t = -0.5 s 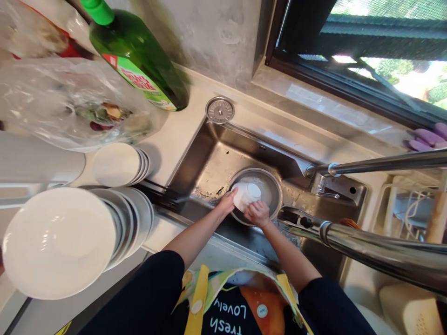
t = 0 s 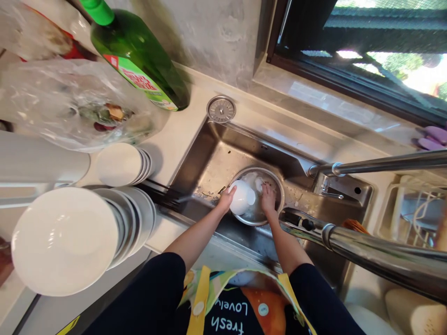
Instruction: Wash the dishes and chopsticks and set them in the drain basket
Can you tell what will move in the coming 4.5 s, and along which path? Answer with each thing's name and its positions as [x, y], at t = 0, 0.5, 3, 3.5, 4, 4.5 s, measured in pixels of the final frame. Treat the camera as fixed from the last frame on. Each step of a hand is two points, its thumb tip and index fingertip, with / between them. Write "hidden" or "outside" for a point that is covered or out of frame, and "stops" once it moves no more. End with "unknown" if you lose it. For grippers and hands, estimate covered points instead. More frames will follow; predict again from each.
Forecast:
white dishcloth: [259, 185] [249, 192] [261, 188] [259, 186] [242, 186] [244, 184]
left hand: [237, 187]/[237, 189] [238, 188]/[238, 189] [242, 201]/[246, 199] [243, 194]/[242, 192] [242, 191]/[241, 188] [242, 190]/[241, 189]
right hand: [263, 193]/[258, 191] [248, 195]/[247, 198] [260, 183]/[256, 189] [260, 197]/[256, 188] [243, 196]/[238, 189] [244, 187]/[241, 184]

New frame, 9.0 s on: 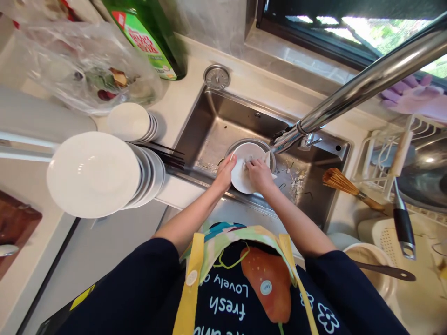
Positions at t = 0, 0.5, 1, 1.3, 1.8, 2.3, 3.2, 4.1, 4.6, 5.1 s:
white ceramic bowl: [247, 167] [247, 171] [251, 167] [250, 164] [248, 166] [249, 165] [250, 165] [245, 164] [248, 158] [251, 159]
white dishcloth: [250, 166] [243, 169] [245, 168] [256, 165] [262, 160] [258, 161] [260, 162] [267, 158] [272, 172] [272, 173]
left hand: [236, 154]/[242, 152] [235, 154]/[246, 156] [233, 151]/[243, 151] [236, 151]/[244, 146] [237, 154]/[243, 148] [238, 153]/[244, 145] [240, 151]/[244, 147] [234, 151]/[238, 148] [258, 164]/[251, 155] [247, 147]/[250, 151]
right hand: [249, 169]/[247, 169] [248, 160]/[244, 156] [244, 179]/[240, 181] [255, 172]/[250, 168] [253, 173]/[248, 170] [253, 173]/[246, 165] [253, 173]/[247, 171] [273, 163]/[266, 156] [279, 167]/[280, 166] [278, 165]/[277, 165]

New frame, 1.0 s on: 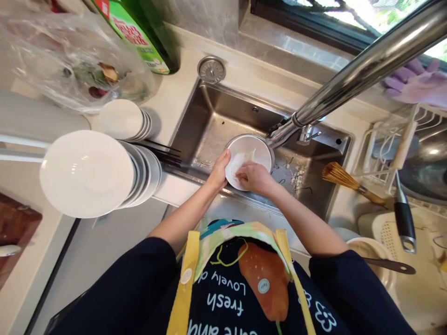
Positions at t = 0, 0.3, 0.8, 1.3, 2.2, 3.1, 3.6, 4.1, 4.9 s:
white ceramic bowl: [247, 163] [247, 160] [244, 163] [246, 161] [247, 161] [242, 161] [245, 154] [249, 155] [251, 153]
white dishcloth: [242, 165] [253, 161] [260, 156] [256, 157] [257, 158] [265, 153] [270, 168] [270, 169] [254, 157]
left hand: [228, 147]/[240, 147] [231, 147]/[240, 142] [232, 150]/[239, 144] [233, 149]/[239, 141] [235, 147]/[241, 143] [229, 147]/[234, 144] [256, 160]/[249, 151] [245, 143]/[247, 147] [236, 143]/[242, 139]
right hand: [241, 176]/[238, 178] [252, 168]/[248, 165] [251, 170]/[245, 166] [251, 169]/[243, 161] [251, 170]/[245, 167] [271, 159]/[264, 152] [278, 163]/[278, 162] [277, 161]/[275, 160] [252, 160]/[251, 160]

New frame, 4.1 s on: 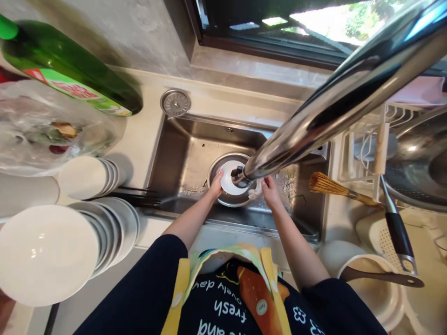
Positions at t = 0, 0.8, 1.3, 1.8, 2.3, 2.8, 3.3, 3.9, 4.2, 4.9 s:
white ceramic bowl: [233, 178] [227, 189] [223, 188] [227, 187] [222, 185] [218, 184] [233, 203] [231, 196] stops
white dishcloth: [256, 190] [235, 185] [224, 191] [227, 191] [227, 189] [226, 185] [237, 185] [229, 190] [227, 197] [225, 192]
left hand: [226, 168]/[231, 169] [206, 185]/[215, 174] [200, 191]/[206, 174] [208, 192]/[211, 176] unknown
right hand: [261, 181]/[260, 180] [233, 190]/[233, 188] [229, 186]/[228, 183] [223, 178]/[219, 177] [224, 180]/[223, 182] [228, 186]/[234, 173] [245, 189]/[244, 176] [226, 200]/[221, 190] [220, 199]/[226, 198] [226, 184]/[225, 185]

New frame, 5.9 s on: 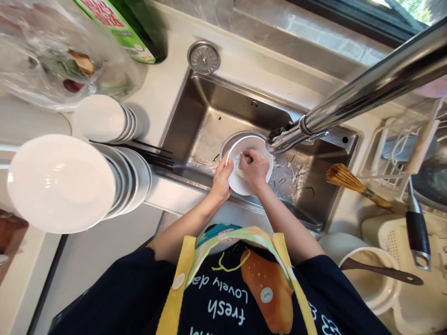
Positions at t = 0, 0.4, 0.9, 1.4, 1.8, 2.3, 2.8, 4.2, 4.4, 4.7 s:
white ceramic bowl: [249, 165] [248, 166] [248, 166] [247, 166] [246, 168] [247, 168] [246, 170] hidden [244, 149] [248, 156]
white dishcloth: [240, 164] [238, 165] [240, 163] [237, 167] [238, 168] [238, 169] [241, 169] [270, 172] stops
right hand: [241, 157]/[239, 157] [238, 158]/[236, 160] [246, 155]/[247, 153] [239, 161]/[235, 164] [237, 160]/[234, 164] [237, 160]/[234, 164] [244, 159]/[242, 164] [277, 161]/[279, 165] [278, 161]/[280, 164] [277, 158]/[278, 159]

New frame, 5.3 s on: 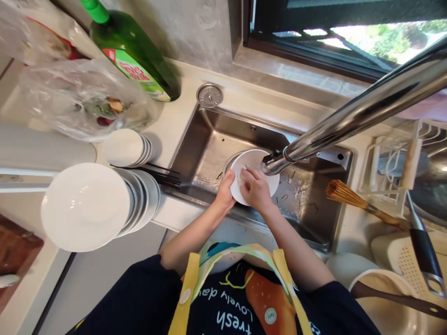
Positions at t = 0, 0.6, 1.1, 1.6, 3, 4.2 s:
white ceramic bowl: [253, 176] [243, 168] [240, 170] [241, 169] [242, 175] [241, 173]
white dishcloth: [246, 179] [235, 175] [235, 162] [236, 177] [233, 178] [250, 184]
left hand: [232, 168]/[241, 165] [219, 164]/[230, 154] [214, 168]/[226, 157] [213, 164]/[228, 158] [220, 171]/[229, 163] [221, 168]/[229, 161]
right hand: [245, 183]/[239, 172] [234, 171]/[230, 172] [234, 155]/[231, 157] [237, 172]/[233, 175] [232, 173]/[234, 178] [249, 181]/[246, 183]

